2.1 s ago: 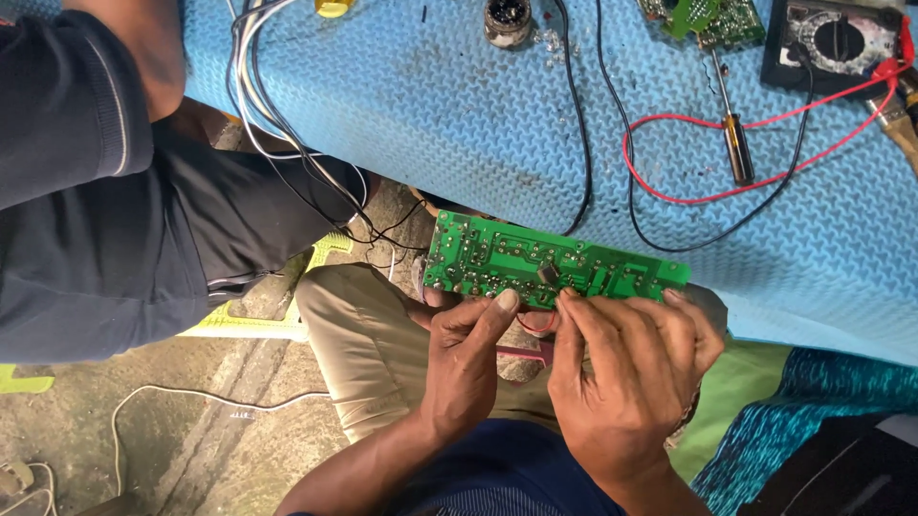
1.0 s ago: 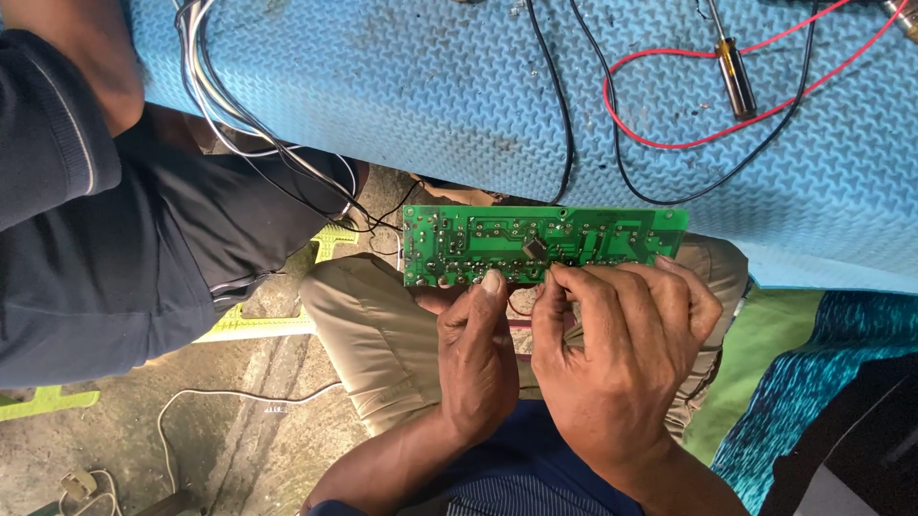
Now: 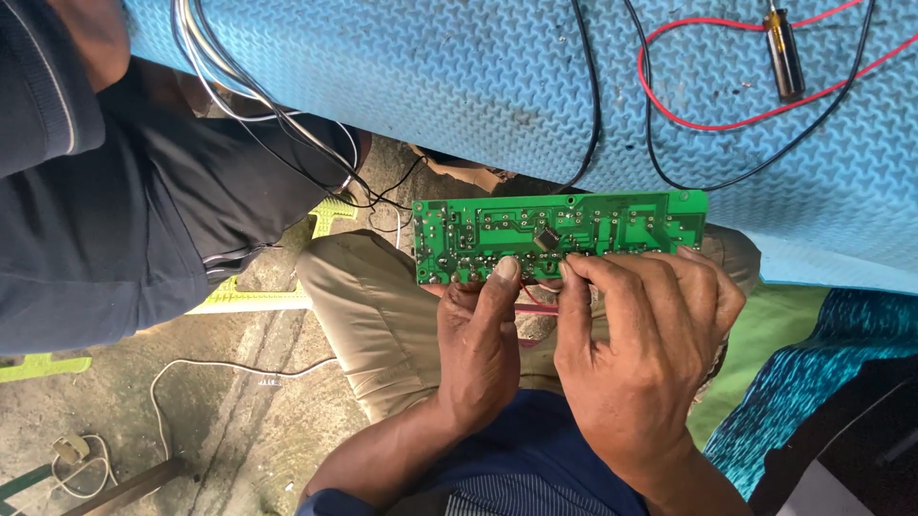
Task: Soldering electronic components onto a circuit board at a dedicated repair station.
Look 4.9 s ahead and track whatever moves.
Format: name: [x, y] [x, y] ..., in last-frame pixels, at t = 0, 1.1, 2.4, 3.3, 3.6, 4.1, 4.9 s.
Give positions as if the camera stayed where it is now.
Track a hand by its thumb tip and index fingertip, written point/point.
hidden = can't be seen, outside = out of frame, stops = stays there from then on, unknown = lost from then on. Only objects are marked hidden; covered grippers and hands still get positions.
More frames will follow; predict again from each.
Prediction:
long green circuit board: [558, 236] [561, 239] [587, 119] [597, 119] [612, 132] [612, 145] [615, 144]
left hand: [512, 260]/[537, 278] [514, 262]/[534, 278] [539, 150]/[511, 214] [546, 154]/[564, 130] [554, 168]/[578, 165] [565, 178]/[549, 243] [567, 176]/[569, 219]
right hand: [574, 261]/[574, 271] [569, 261]/[574, 270] [590, 140]/[599, 153] [604, 142]/[609, 158] [623, 168]/[627, 179] [623, 170]/[631, 182] [626, 173]/[634, 185]

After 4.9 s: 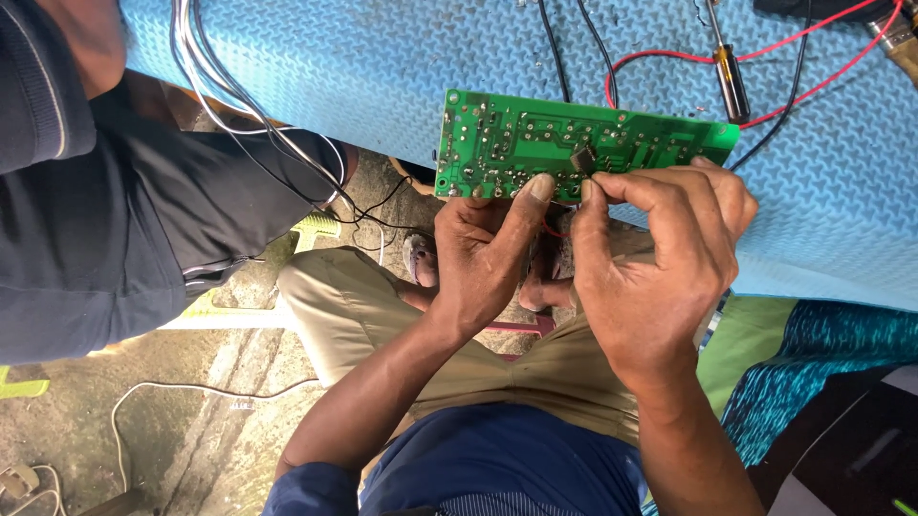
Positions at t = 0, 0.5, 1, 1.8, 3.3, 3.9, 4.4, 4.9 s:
long green circuit board: [584, 152] [582, 153] [581, 159] [583, 160] [578, 166] [575, 168] [578, 171] [581, 183]
left hand: [542, 181]/[544, 221] [543, 184]/[556, 197] [545, 188]/[548, 223] [548, 187]/[551, 224] [546, 196]/[551, 220] [542, 193]/[490, 237] [526, 203]/[489, 225] [552, 196]/[556, 162]
right hand: [594, 179]/[601, 188] [592, 190]/[603, 190] [595, 184]/[598, 192] [596, 188]/[599, 196] [593, 185]/[595, 198] [571, 229]/[600, 208] [585, 230]/[598, 214] [592, 233]/[600, 225]

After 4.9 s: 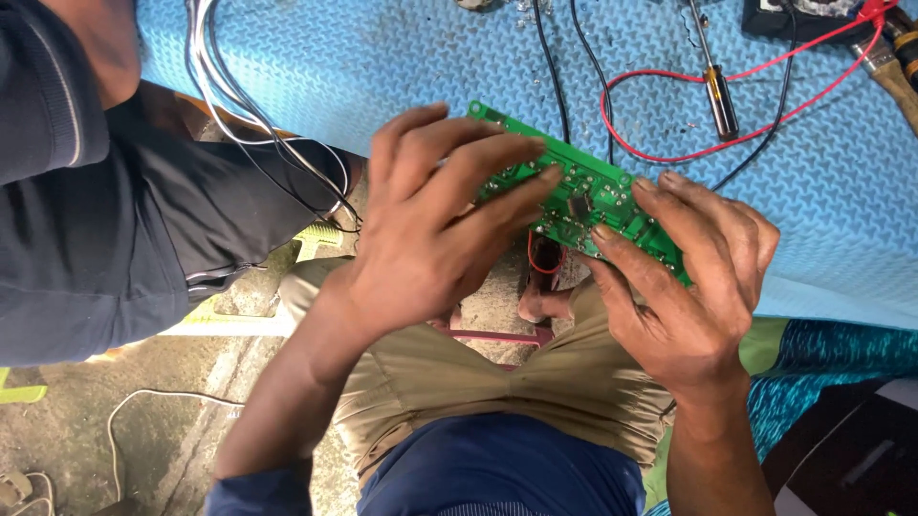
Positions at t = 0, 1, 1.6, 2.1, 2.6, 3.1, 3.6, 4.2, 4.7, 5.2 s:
long green circuit board: [577, 195] [575, 206] [580, 207] [575, 208] [576, 212] [574, 213] [582, 165] [557, 90] [553, 94] [546, 94]
left hand: [549, 207]/[552, 174] [575, 174]/[562, 176] [569, 181]/[556, 196] [565, 182]/[547, 194] [564, 181]/[534, 207] [562, 181]/[532, 207] [543, 138]/[532, 145] [518, 77]/[510, 72] [513, 71]/[507, 71] [504, 72]/[502, 70]
right hand: [588, 243]/[595, 235] [613, 256]/[573, 249] [614, 255]/[586, 253] [590, 258]/[564, 247] [585, 262]/[564, 247] [569, 277]/[557, 244] [598, 211]/[605, 177] [564, 125]/[568, 103] [548, 128]/[554, 84] [549, 130]/[523, 113]

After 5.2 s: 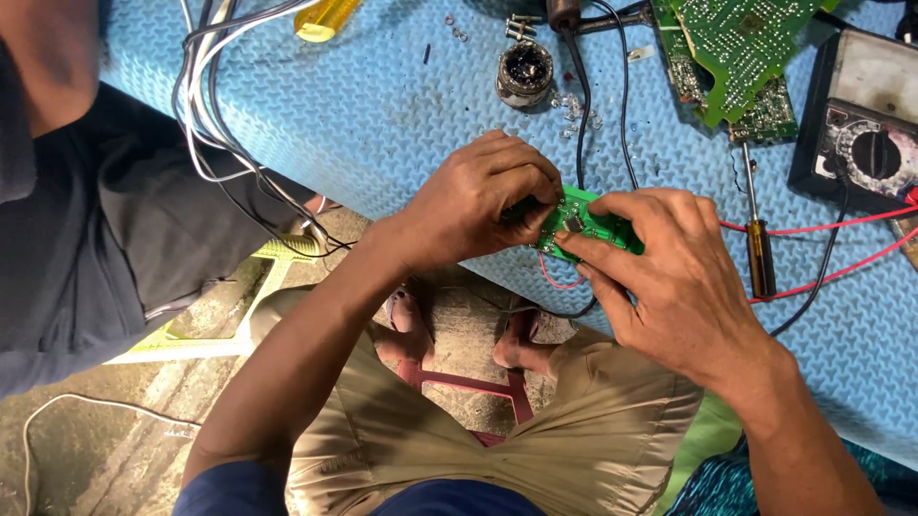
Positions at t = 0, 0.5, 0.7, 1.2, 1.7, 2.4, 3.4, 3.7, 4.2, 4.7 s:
left hand: [546, 194]/[547, 197] [540, 187]/[541, 203] [540, 194]/[538, 203] [555, 218]/[563, 198] [550, 214]/[553, 200] [552, 207]/[537, 211] [546, 203]/[535, 213] [545, 203]/[535, 212] [549, 207]/[538, 213] [547, 211]/[528, 212]
right hand: [585, 264]/[560, 243] [585, 263]/[564, 247] [587, 266]/[570, 250] [590, 265]/[568, 244] [594, 261]/[595, 236] [575, 236]/[580, 236] [591, 253]/[570, 240] [605, 256]/[577, 240] [600, 247]/[569, 241] [602, 249]/[569, 243]

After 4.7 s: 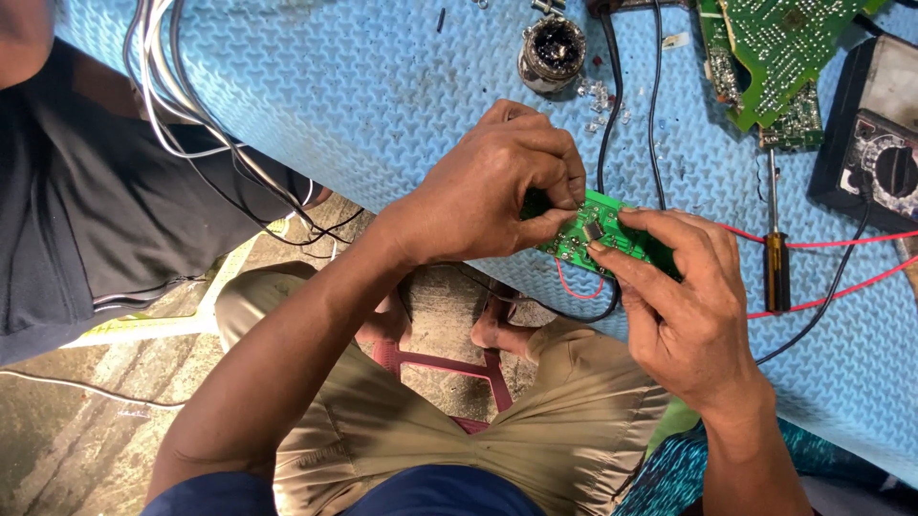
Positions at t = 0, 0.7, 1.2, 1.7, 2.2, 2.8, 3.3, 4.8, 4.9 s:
long green circuit board: [610, 234] [627, 251] [631, 270] [624, 259] [613, 235] [615, 239] [611, 240] [601, 237] [601, 236]
wooden-handled soldering iron: outside outside outside outside outside [690, 84] [688, 64] [711, 354] [689, 363]
left hand: [573, 217]/[554, 219] [571, 216]/[560, 215] [570, 229]/[549, 228] [557, 215]/[547, 217] [554, 200]/[543, 198] [549, 205]/[543, 205] [555, 206]/[542, 206] [543, 196]/[535, 202] [541, 197]/[534, 202]
right hand: [628, 262]/[595, 254] [664, 48]/outside outside outside outside [703, 96]/[702, 66] [713, 55]/[698, 46] [707, 390]/[742, 362] [678, 391]/[714, 366]

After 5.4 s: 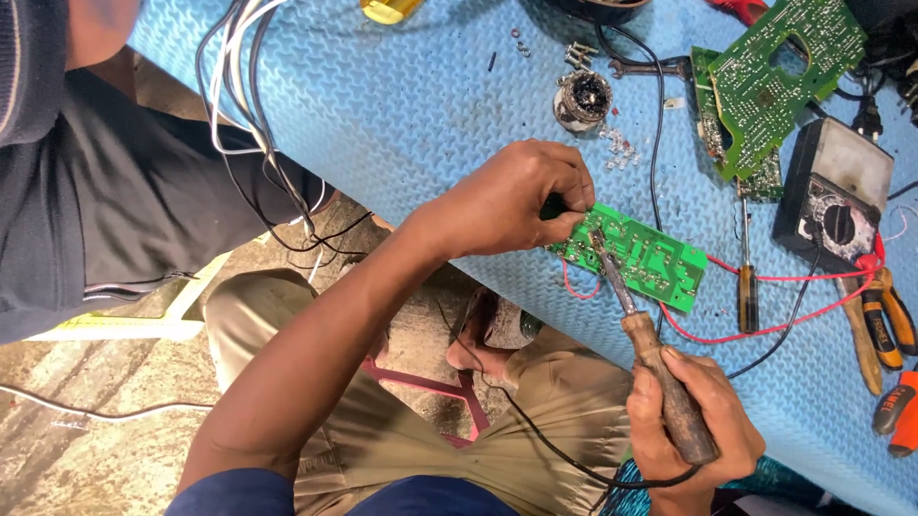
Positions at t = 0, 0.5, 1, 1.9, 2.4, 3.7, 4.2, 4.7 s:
right hand: [650, 377]/[674, 358] [637, 372]/[659, 352] [637, 379]/[657, 361] [629, 370]/[649, 355] [628, 375]/[653, 358] [633, 373]/[658, 356] [632, 381]/[657, 364] [637, 380]/[662, 367]

